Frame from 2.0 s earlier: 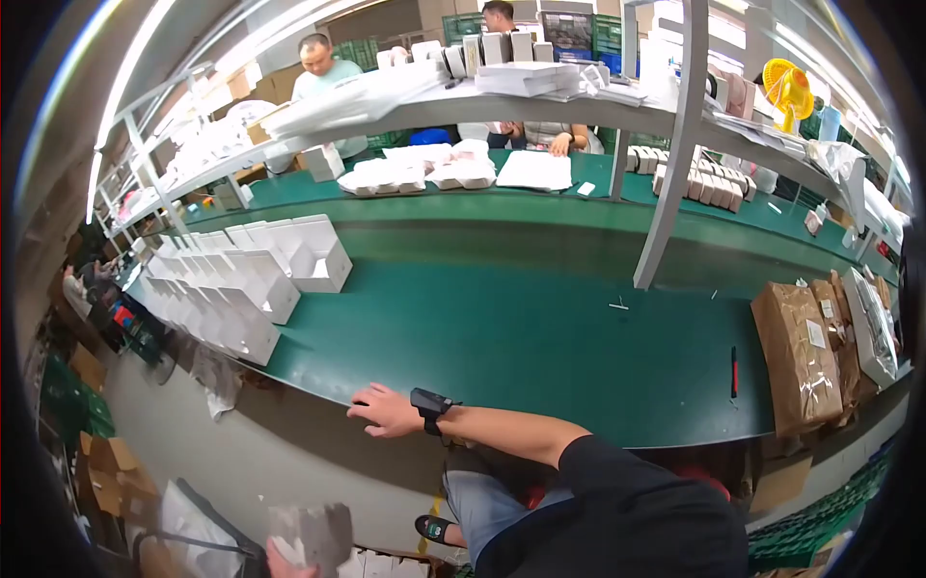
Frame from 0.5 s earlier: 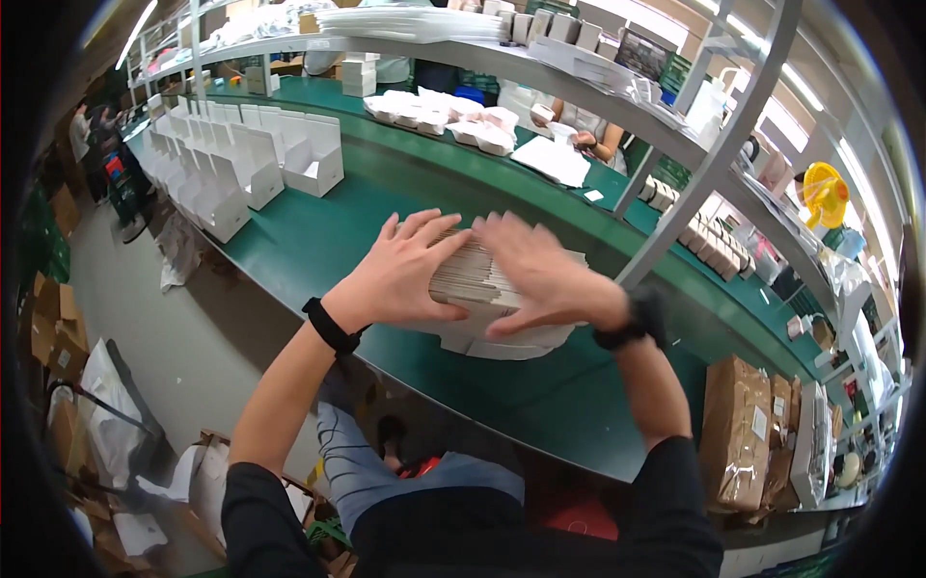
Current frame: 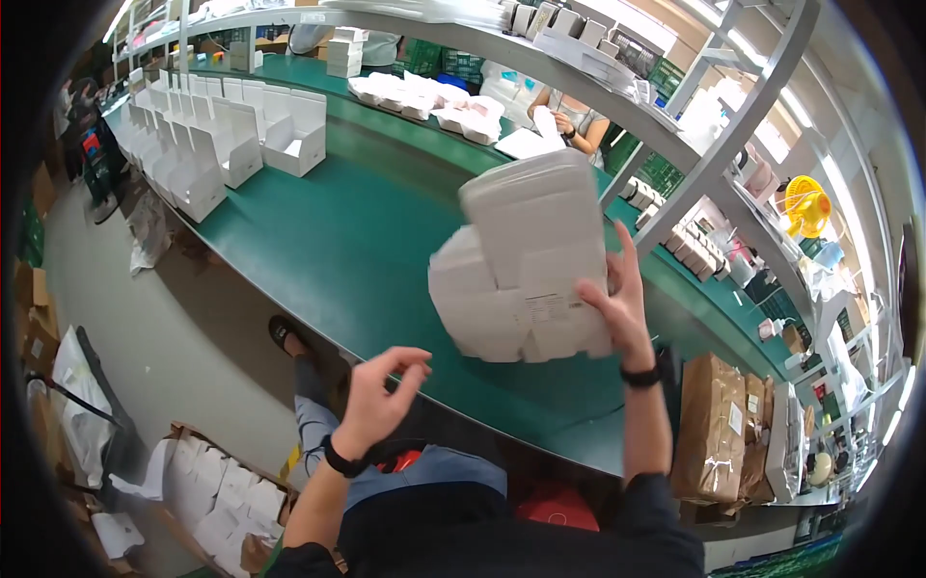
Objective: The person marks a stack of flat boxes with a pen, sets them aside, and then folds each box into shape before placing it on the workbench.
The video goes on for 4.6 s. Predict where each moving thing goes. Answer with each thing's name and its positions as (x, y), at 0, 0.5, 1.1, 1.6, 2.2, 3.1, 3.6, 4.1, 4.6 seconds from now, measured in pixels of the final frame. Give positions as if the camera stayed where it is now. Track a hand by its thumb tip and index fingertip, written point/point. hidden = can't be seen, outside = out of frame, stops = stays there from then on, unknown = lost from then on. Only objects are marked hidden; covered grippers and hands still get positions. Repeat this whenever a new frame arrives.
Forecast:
stack of flat white boxes: (524, 267) (487, 324) (491, 342) (479, 347) (506, 343) (507, 340) (493, 346) (511, 346) (444, 397)
rubber band: hidden (460, 335) (479, 357) (458, 388) (473, 422) (447, 392) (367, 430) (355, 436) (373, 385)
left hand: (420, 376)/(422, 359) (447, 355)/(438, 350) (459, 377)/(459, 383) (439, 421)/(441, 424) (431, 419)/(414, 383) (447, 490)/(429, 470) (349, 436)/(357, 410) (323, 419)/(327, 412) (349, 312)/(346, 305)
right hand: (580, 288)/(610, 226) (529, 374)/(546, 339) (542, 374)/(541, 352) (551, 356)/(530, 342) (581, 382)/(550, 361) (565, 396)/(556, 361) (545, 423)/(553, 360) (551, 440)/(579, 361) (518, 439)/(507, 377)

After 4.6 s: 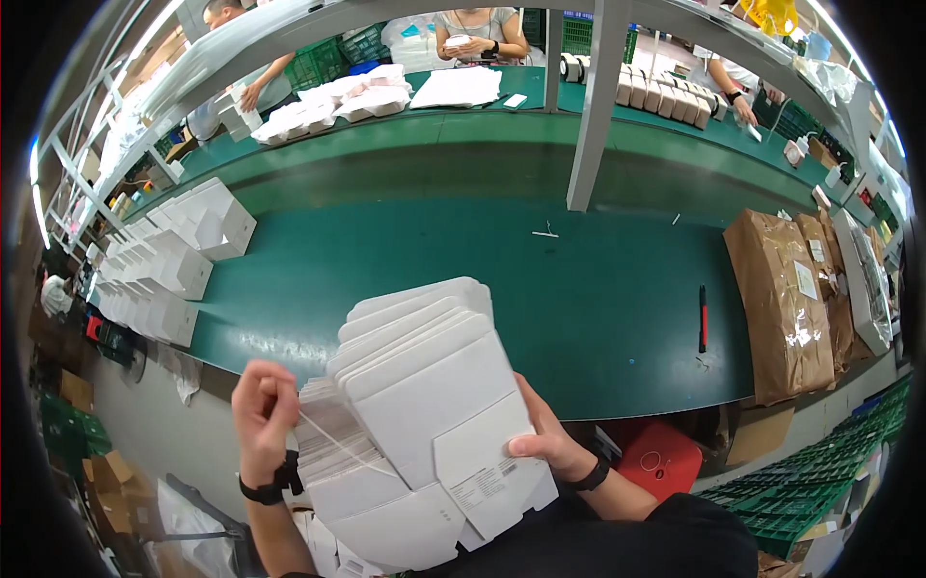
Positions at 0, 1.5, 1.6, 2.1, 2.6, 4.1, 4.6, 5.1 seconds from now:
stack of flat white boxes: (420, 426) (430, 437) (424, 442) (479, 406) (523, 405) (548, 391) (571, 401) (584, 417)
rubber band: (340, 445) (321, 448) (316, 419) (394, 429) hidden (494, 355) hidden hidden
left hand: (282, 390)/(279, 384) (281, 385)/(285, 370) (301, 373)/(313, 357) (351, 405)/(354, 387) (442, 444)/(446, 370) (476, 361)/(474, 355) (489, 357)/(486, 353) (488, 345)/(479, 345)
right hand: (513, 449)/(496, 364) (505, 470)/(486, 383) (495, 476)/(479, 391) (562, 449)/(545, 360) (621, 439)/(596, 375) (622, 357)/(598, 355) (634, 355)/(622, 351) (645, 363)/(638, 357)

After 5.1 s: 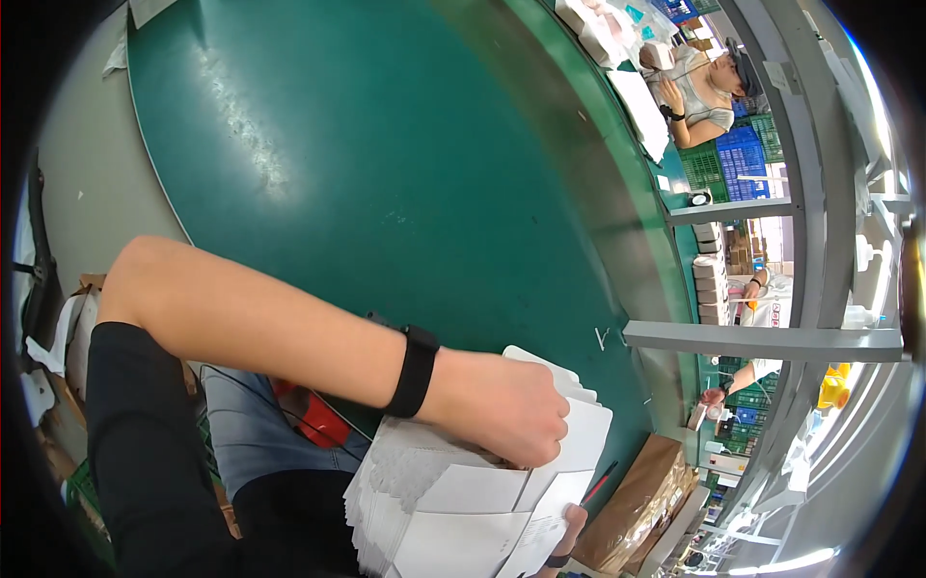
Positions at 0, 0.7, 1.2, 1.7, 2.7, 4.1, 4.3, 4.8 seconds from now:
stack of flat white boxes: (477, 491) (460, 492) (465, 461) (468, 453) (461, 452) (568, 437) (527, 434) (536, 460)
left hand: (515, 436)/(510, 433) (528, 385)/(527, 374) (461, 442)/(470, 441) (480, 388)/(489, 385) (500, 269)/(506, 204) (513, 509)/(517, 380) (504, 476)/(468, 364) (464, 489)/(447, 381)
right hand: (571, 510)/(550, 480) (564, 516)/(541, 475) (553, 510)/(529, 462) (556, 508)/(532, 460) (542, 504)/(527, 454) (597, 482)/(601, 449) (584, 460)/(578, 433) (586, 479)/(605, 475)

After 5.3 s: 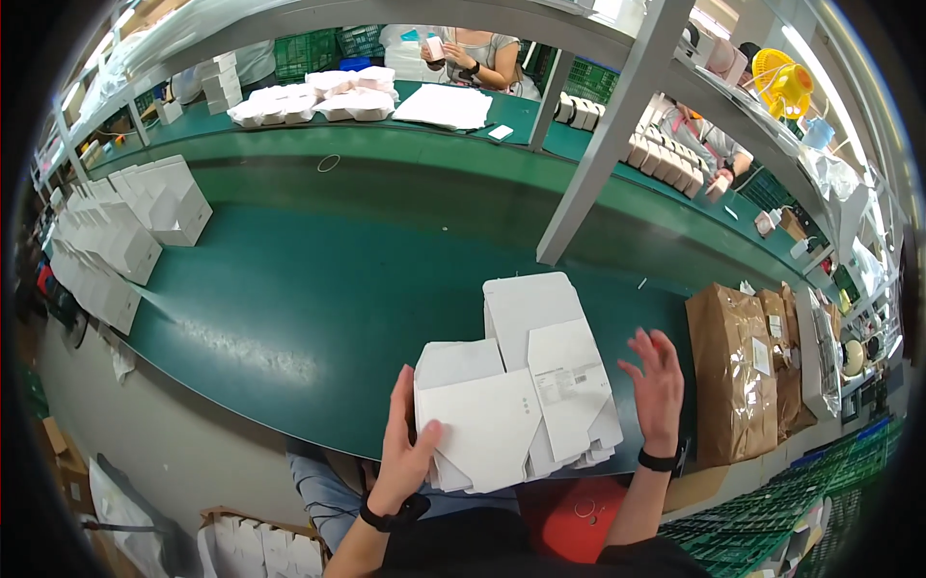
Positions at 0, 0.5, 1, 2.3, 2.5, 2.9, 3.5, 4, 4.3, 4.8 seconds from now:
stack of flat white boxes: (518, 387) (502, 397) (499, 384) stops
red pen: (641, 379) (618, 382) (583, 385) (575, 417) (597, 402) (574, 384) (579, 398) (575, 404) (628, 398) (578, 386)
flat white box: (514, 379) (497, 384) (499, 372) (500, 377) (501, 380) (320, 330) (311, 347) (311, 347) (311, 347) hidden
flat white box: hidden hidden hidden hidden hidden (494, 383) (493, 377) (504, 377) (495, 379) (311, 339)
left hand: (443, 424)/(407, 371) (438, 437)/(414, 379) (443, 423)/(402, 354) (447, 445)/(403, 371) (428, 435)/(397, 386) (241, 382)/(244, 367) (455, 437)/(408, 369) (454, 437)/(412, 372) (419, 409)/(393, 372) (297, 391)/(265, 351)
right hand: (651, 368)/(645, 340) (627, 370)/(635, 348) (562, 368)/(547, 362) (530, 394)/(553, 414) (557, 380)/(582, 405) (535, 374)/(557, 394) (527, 384)/(553, 401) (531, 383)/(554, 404) (594, 359)/(610, 391) (530, 372)/(551, 390)

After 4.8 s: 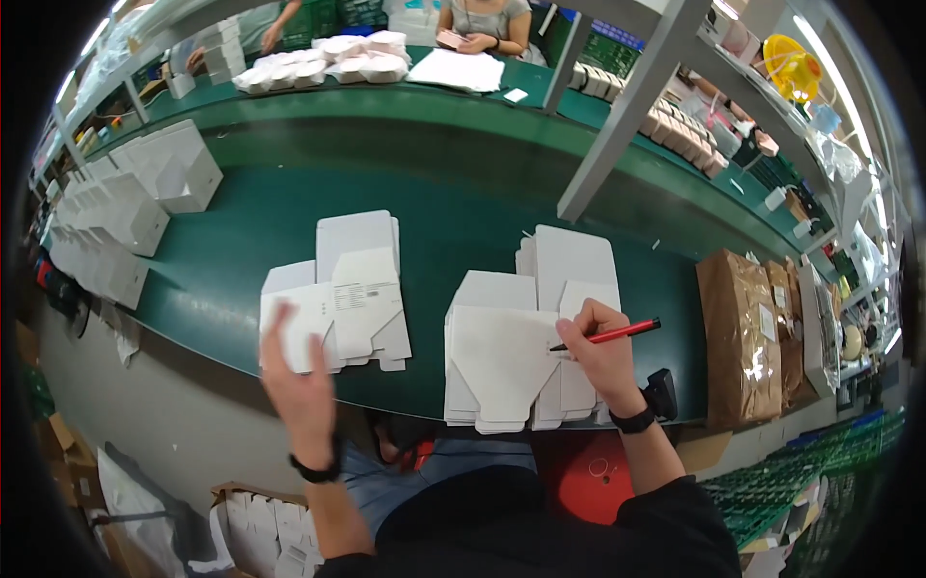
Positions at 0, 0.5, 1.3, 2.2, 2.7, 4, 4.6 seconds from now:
red pen: (608, 335) (616, 340) (618, 353) (725, 349) (612, 438) (621, 328) (616, 360)
flat white box: (535, 332) (537, 330) (550, 327) (353, 297) stops
left hand: (326, 345)/(293, 304) (499, 379)/(451, 318) (507, 373)/(467, 315) (278, 331)/(262, 313) (602, 486)/(590, 415) (506, 372)/(467, 313) (505, 372)/(463, 313)
right hand: (561, 322)/(581, 340) (569, 326)/(589, 342) (579, 333)/(599, 353) (717, 312)/(711, 338) (609, 396)/(608, 397) (576, 310)/(601, 324) (577, 341)/(599, 359)

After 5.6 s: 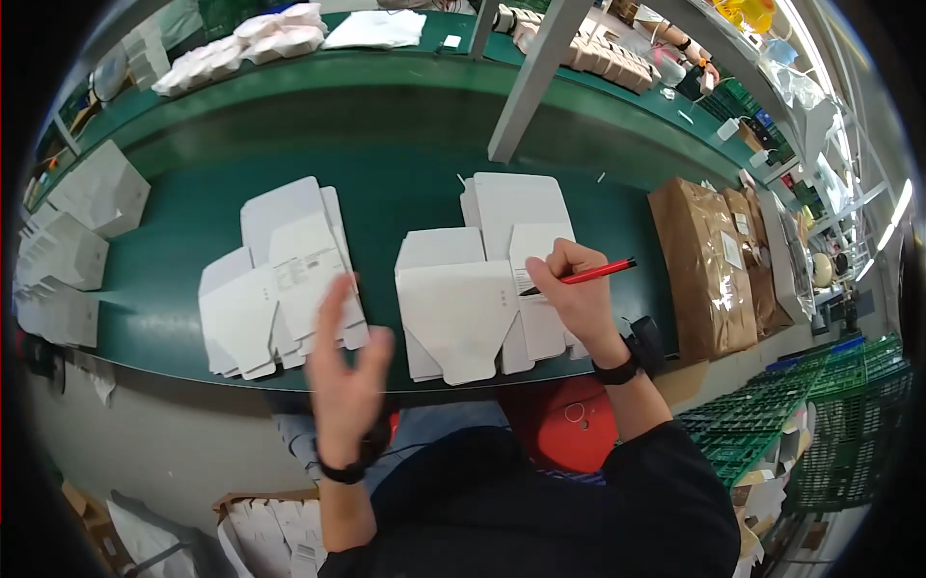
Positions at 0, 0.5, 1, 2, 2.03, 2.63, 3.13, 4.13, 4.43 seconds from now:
red pen: (582, 276) (571, 310) (622, 288) (574, 298) (572, 298) (562, 308) (634, 299) (576, 297) (579, 299)
flat white box: (485, 277) (493, 280) (404, 263) (281, 279) (281, 279) (281, 279) (281, 279) hidden hidden
flat white box: hidden hidden hidden (490, 276) (489, 275) (492, 275) (469, 288) (251, 275) (237, 270)
left hand: (363, 333)/(327, 280) (456, 341)/(404, 288) (350, 328)/(320, 303) (457, 343)/(405, 288) (457, 343)/(405, 288) (453, 338)/(402, 285) (397, 334)/(365, 308) (360, 333)/(356, 305) (405, 336)/(380, 296)
right hand: (534, 265)/(563, 286) (528, 291)/(554, 310) (581, 256)/(601, 288) (528, 283)/(552, 301) (528, 284)/(552, 302) (519, 295)/(544, 310) (591, 265)/(606, 292) (534, 280)/(548, 293) (532, 285)/(549, 295)

